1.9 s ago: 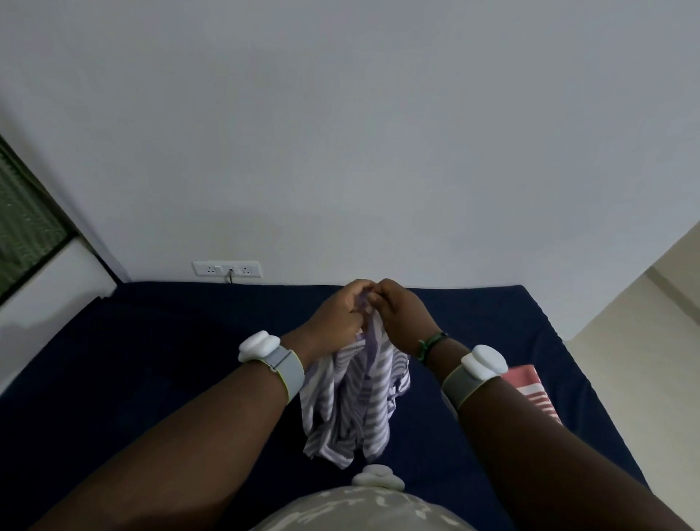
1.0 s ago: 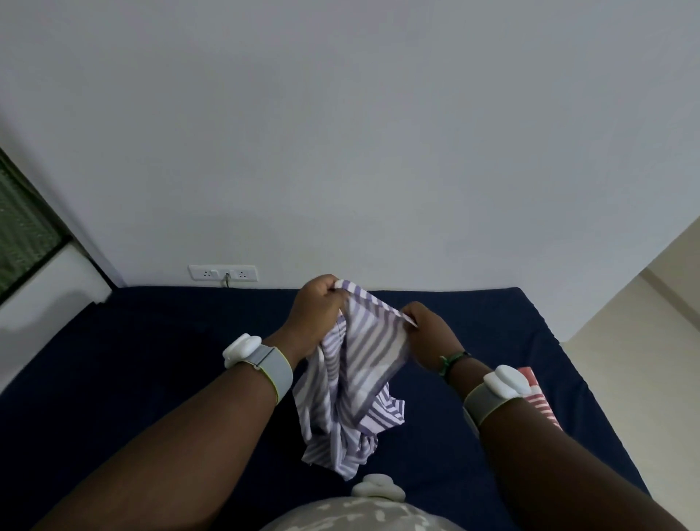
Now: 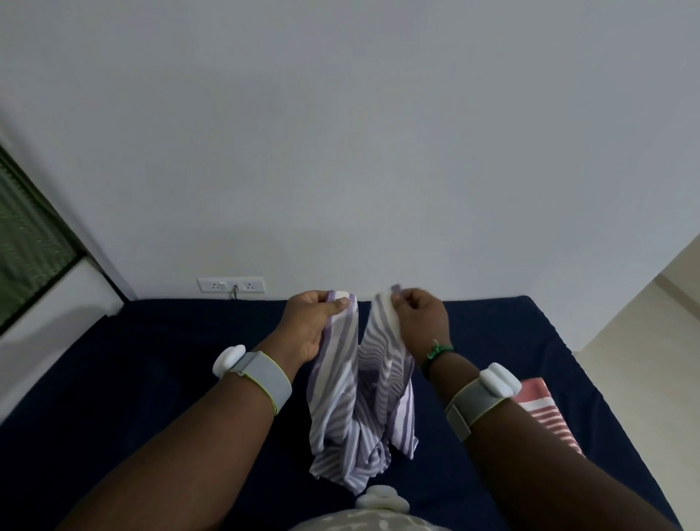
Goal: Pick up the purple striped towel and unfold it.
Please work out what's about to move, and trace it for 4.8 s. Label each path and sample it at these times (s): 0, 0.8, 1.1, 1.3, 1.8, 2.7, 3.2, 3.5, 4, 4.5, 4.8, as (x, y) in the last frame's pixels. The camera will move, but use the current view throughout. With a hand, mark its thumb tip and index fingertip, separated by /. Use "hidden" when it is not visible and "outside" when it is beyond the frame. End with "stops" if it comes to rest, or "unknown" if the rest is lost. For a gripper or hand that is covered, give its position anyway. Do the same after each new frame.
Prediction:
purple and white striped towel: (359, 403) (350, 412) (350, 418) (349, 419) (349, 391) (325, 373) (316, 355) (312, 350) (303, 341) (307, 354) (309, 364)
left hand: (347, 305)/(346, 301) (347, 297)/(357, 300) (346, 297)/(353, 296) (338, 298)/(344, 295) (320, 264)/(338, 266) (286, 182)/(307, 182) (259, 163)/(278, 157) (244, 161)/(262, 155) (192, 161)/(208, 147) (189, 197)/(204, 187) (228, 200)/(238, 199)
right hand: (396, 288)/(394, 306) (350, 297)/(347, 302) (348, 310)/(342, 307) (344, 315)/(332, 304) (343, 293)/(351, 293) (335, 283)/(329, 282) (347, 282)/(355, 291) (356, 286)/(362, 301) (369, 312)/(372, 321) (380, 303)/(384, 328) (372, 296)/(380, 323)

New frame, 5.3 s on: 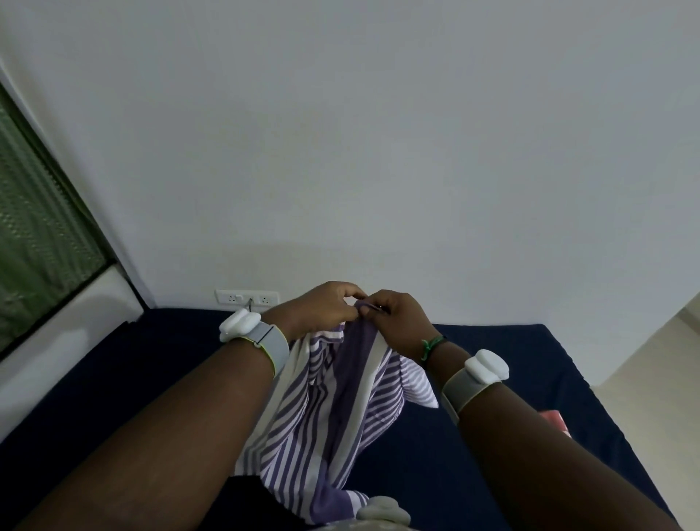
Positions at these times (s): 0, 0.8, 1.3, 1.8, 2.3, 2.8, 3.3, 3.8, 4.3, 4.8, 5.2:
purple and white striped towel: (332, 411) (332, 380) (333, 373) (342, 405) (338, 397) (331, 381) (330, 383) (332, 384) (334, 391) (334, 386) (331, 384)
left hand: (352, 315)/(367, 308) (325, 256)/(334, 254) (314, 251)/(321, 243) (362, 318)/(381, 301) (349, 298)/(350, 304) (319, 280)/(323, 287) (314, 276)/(315, 283) (315, 281)/(316, 287) (328, 293)/(329, 299) (319, 286)/(317, 293) (316, 279)/(315, 286)
right hand: (364, 307)/(358, 310) (399, 324)/(404, 339) (408, 325)/(403, 336) (382, 312)/(375, 320) (394, 316)/(393, 330) (412, 325)/(415, 340) (414, 319)/(412, 325) (415, 328)/(404, 326) (422, 344)/(428, 346) (429, 310)/(433, 304) (417, 321)/(425, 335)

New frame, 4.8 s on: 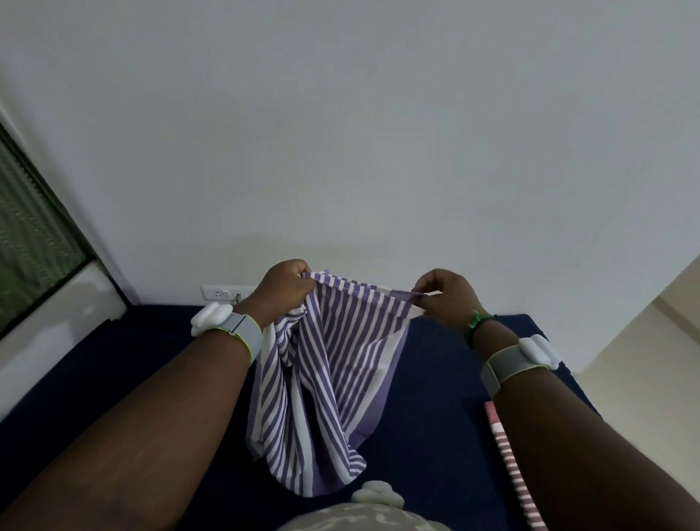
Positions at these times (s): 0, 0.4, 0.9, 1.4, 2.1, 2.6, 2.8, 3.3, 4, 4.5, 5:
purple and white striped towel: (322, 378) (318, 376) (324, 361) (329, 364) (340, 373) (338, 405) (338, 401) (338, 404) (331, 341) (327, 380) (328, 391)
left hand: (305, 279)/(304, 286) (302, 272)/(302, 279) (294, 253)/(298, 258) (300, 256)/(290, 275) (296, 259)/(295, 256) (337, 277)/(337, 280) (330, 275)/(331, 279) (341, 277)/(339, 287) (201, 196)/(208, 203) (282, 250)/(286, 274) (308, 275)/(308, 280)
right hand: (415, 301)/(419, 295) (403, 312)/(411, 326) (413, 281)/(416, 283) (415, 265)/(411, 273) (409, 255)/(401, 254) (334, 290)/(341, 302) (343, 284)/(346, 304) (344, 289)/(344, 301) (444, 218)/(439, 223) (402, 277)/(397, 284) (382, 284)/(387, 308)

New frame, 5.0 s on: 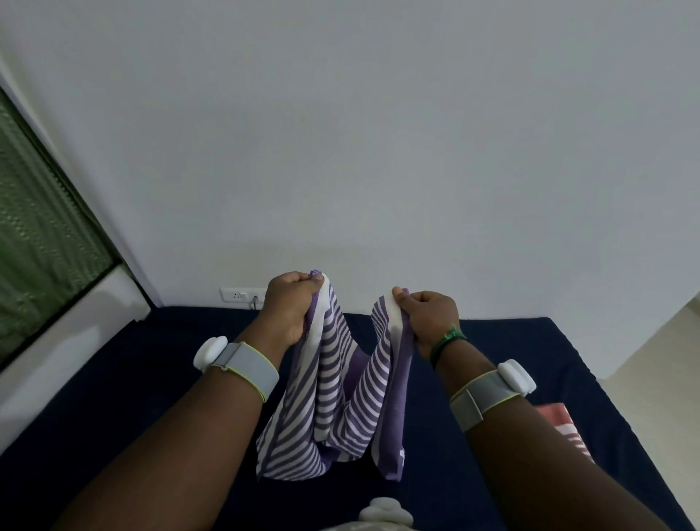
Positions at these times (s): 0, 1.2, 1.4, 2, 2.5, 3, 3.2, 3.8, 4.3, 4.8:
purple and white striped towel: (341, 394) (337, 425) (335, 431) (322, 387) (315, 374) (292, 343) (285, 336) (286, 338) (343, 336) (330, 324)
left hand: (322, 278)/(322, 283) (345, 293)/(347, 305) (331, 292)/(337, 297) (304, 246)/(322, 248) (219, 209)/(236, 204) (203, 208)/(223, 207) (210, 207)/(228, 205) (197, 204)/(215, 204) (213, 207)/(222, 194) (237, 197)/(247, 195)
right hand: (396, 287)/(401, 311) (352, 301)/(347, 311) (336, 321)/(325, 316) (333, 316)/(337, 303) (380, 325)/(376, 319) (387, 326)/(387, 322) (384, 342)/(388, 341) (388, 302)/(397, 308) (434, 216)/(430, 219) (448, 215)/(457, 237)

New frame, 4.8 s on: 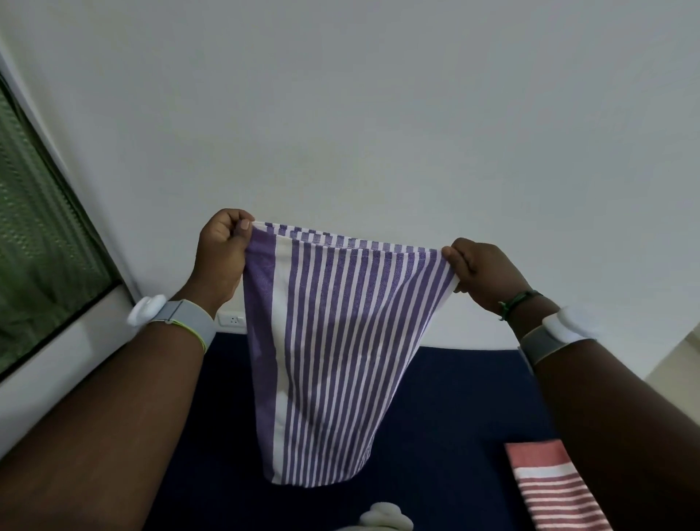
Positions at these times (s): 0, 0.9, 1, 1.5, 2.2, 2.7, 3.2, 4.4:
purple and white striped towel: (330, 350) (353, 343) (351, 347) (354, 331) (350, 329) (348, 344) (350, 343) (341, 338)
left hand: (244, 223)/(254, 222) (257, 217)/(262, 207) (256, 216)/(261, 209) (260, 212)/(261, 212) (262, 217)/(267, 221) (259, 225)/(263, 232) (261, 222)/(266, 230) (252, 217)/(258, 222)
right hand: (448, 246)/(456, 267) (452, 225)/(454, 228) (451, 226)/(452, 231) (452, 215)/(454, 228) (453, 230)/(451, 238) (444, 239)/(445, 254) (456, 237)/(452, 244) (447, 243)/(444, 250)

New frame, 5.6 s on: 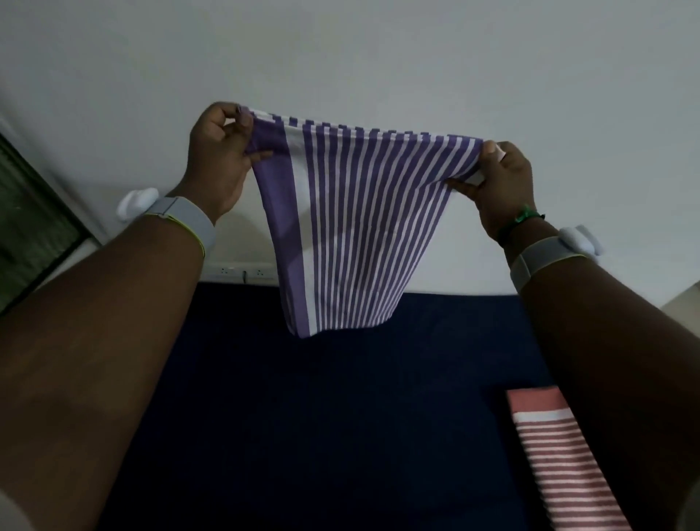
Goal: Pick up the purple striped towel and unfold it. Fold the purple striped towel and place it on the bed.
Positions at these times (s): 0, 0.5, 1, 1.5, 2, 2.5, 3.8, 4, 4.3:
purple and white striped towel: (348, 219) (381, 377) (384, 445) (382, 446) (375, 426) (372, 424) (368, 431) stops
left hand: (253, 116)/(253, 124) (294, 395)/(289, 394) outside outside (316, 476)/(320, 482) (322, 513)/(328, 508) (311, 497)/(315, 504) (314, 498)/(310, 508) (333, 498)/(317, 472)
right hand: (479, 145)/(470, 165) (474, 386)/(479, 399) (479, 509)/(487, 518) outside (451, 466)/(453, 475) (441, 491)/(443, 496) (440, 500)/(439, 512) (441, 503)/(443, 508) (382, 507)/(395, 474)

